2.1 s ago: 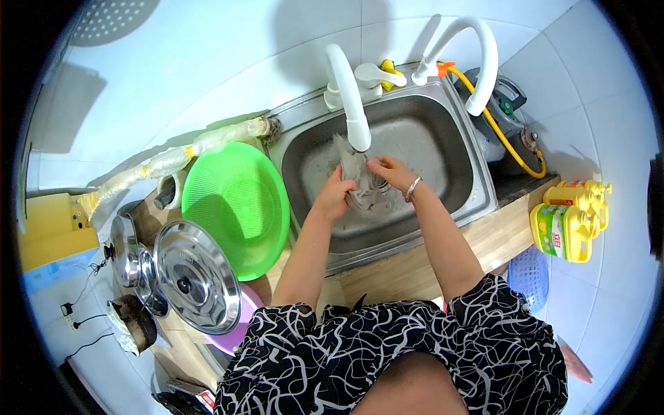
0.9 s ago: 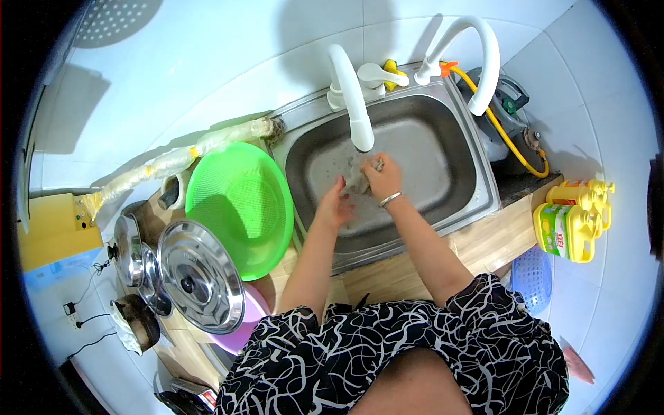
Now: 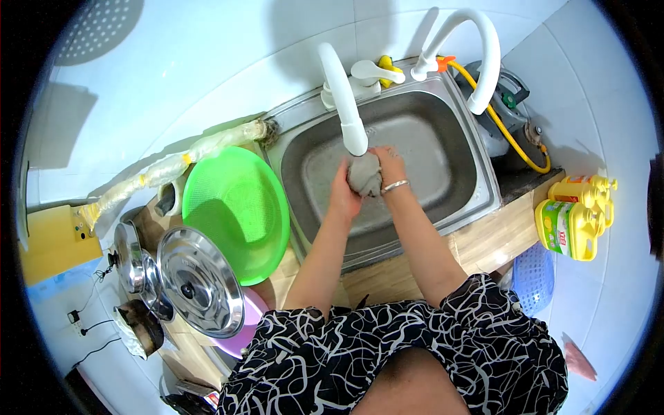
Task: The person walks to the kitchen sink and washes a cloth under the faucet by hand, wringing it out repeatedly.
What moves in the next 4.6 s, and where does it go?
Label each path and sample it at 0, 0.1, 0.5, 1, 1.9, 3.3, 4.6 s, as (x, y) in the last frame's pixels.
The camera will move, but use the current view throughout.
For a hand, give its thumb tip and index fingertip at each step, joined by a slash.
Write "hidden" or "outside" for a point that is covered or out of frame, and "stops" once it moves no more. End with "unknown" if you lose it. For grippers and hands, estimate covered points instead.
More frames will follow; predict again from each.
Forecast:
left hand: (345, 159)/(358, 155) (342, 160)/(358, 152) (345, 139)/(362, 138) (355, 141)/(365, 142) (336, 157)/(352, 157) (327, 180)/(324, 175) (343, 184)/(341, 192)
right hand: (371, 148)/(374, 151) (373, 144)/(379, 149) (353, 181)/(353, 160) (343, 168)/(350, 159) (374, 138)/(379, 150) (391, 126)/(394, 127) (379, 138)/(381, 144)

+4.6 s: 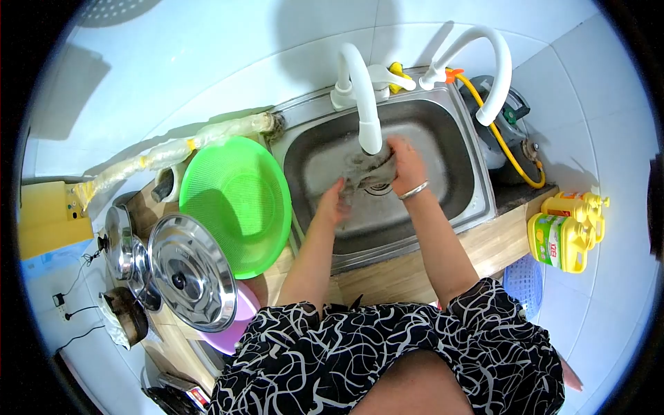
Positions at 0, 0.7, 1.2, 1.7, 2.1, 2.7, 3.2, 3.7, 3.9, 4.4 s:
grey cloth: (368, 171) (369, 181) (366, 177) (373, 175) (373, 182) (360, 172) (351, 165) (364, 167) (370, 164) (384, 158)
left hand: (344, 184)/(341, 192) (351, 159)/(367, 159) (361, 161)/(361, 159) (377, 169)/(388, 177) (381, 174)/(387, 182) (379, 177)/(367, 163) (345, 153)/(359, 149) (363, 144)/(375, 147) (360, 142)/(374, 143) (364, 156)/(368, 150)
right hand: (389, 141)/(389, 146) (373, 147)/(382, 151) (374, 143)/(368, 150) (377, 138)/(362, 144) (366, 151)/(356, 147) (348, 153)/(354, 140) (354, 156)/(360, 138) (358, 180)/(364, 173) (353, 170)/(357, 163) (411, 131)/(399, 135)

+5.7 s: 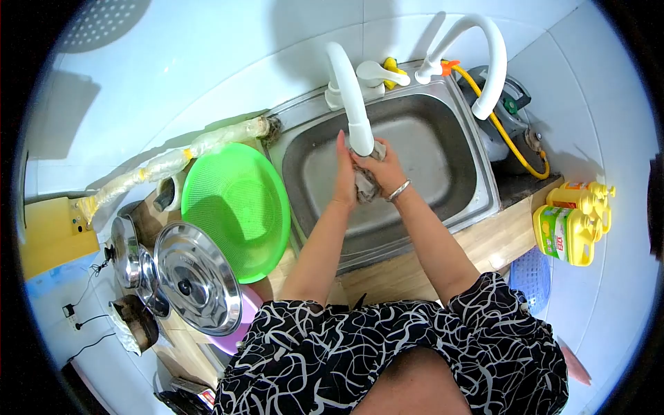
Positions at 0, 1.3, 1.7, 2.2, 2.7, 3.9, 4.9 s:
left hand: (339, 148)/(353, 143) (377, 174)/(381, 179) (381, 174)/(377, 170) (373, 171)/(369, 173) (355, 170)/(380, 170) (364, 154)/(385, 168) (373, 165)/(362, 153)
right hand: (358, 158)/(367, 143) (360, 148)/(353, 146) (351, 156)/(353, 142) (353, 150)/(349, 146) (351, 136)/(351, 150) (366, 127)/(349, 128) (373, 125)/(366, 138)

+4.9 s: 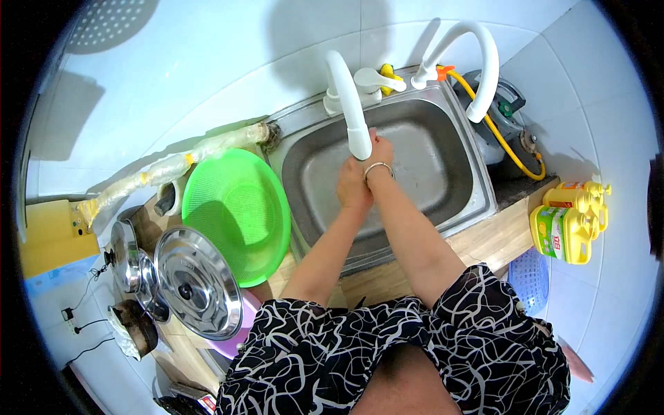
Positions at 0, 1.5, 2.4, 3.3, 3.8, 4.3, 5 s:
grey cloth: hidden hidden (358, 176) (339, 177) (342, 175) (363, 181) (370, 191)
left hand: (371, 169)/(360, 158) (366, 166)/(357, 159) (334, 165)/(341, 158) (329, 174)/(357, 182) (347, 192)/(342, 186) (351, 168)/(355, 174) (359, 171)/(374, 177)
right hand: (370, 131)/(364, 144) (348, 145)/(353, 143) (367, 154)/(365, 152) (339, 189)/(352, 182) (348, 196)/(357, 193) (364, 186)/(362, 165) (362, 154)/(371, 146)

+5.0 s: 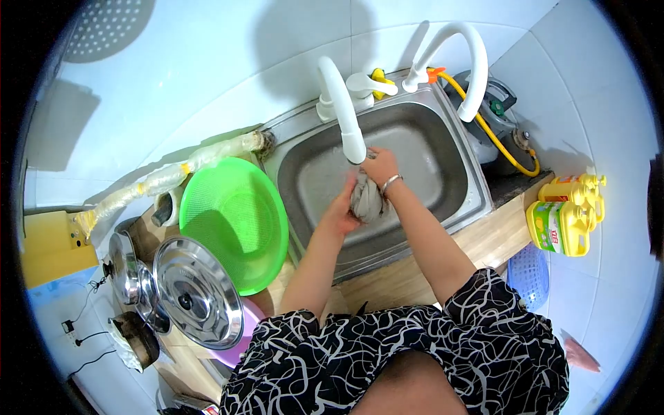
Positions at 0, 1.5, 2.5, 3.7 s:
grey cloth: (366, 195) (386, 204) (385, 217) (374, 203)
left hand: (354, 175)/(370, 181) (383, 194)/(401, 202) (375, 198)/(408, 214) (380, 221)/(360, 178)
right hand: (356, 158)/(365, 150) (374, 166)/(369, 164) (400, 162)/(392, 188) (366, 195)/(369, 190)

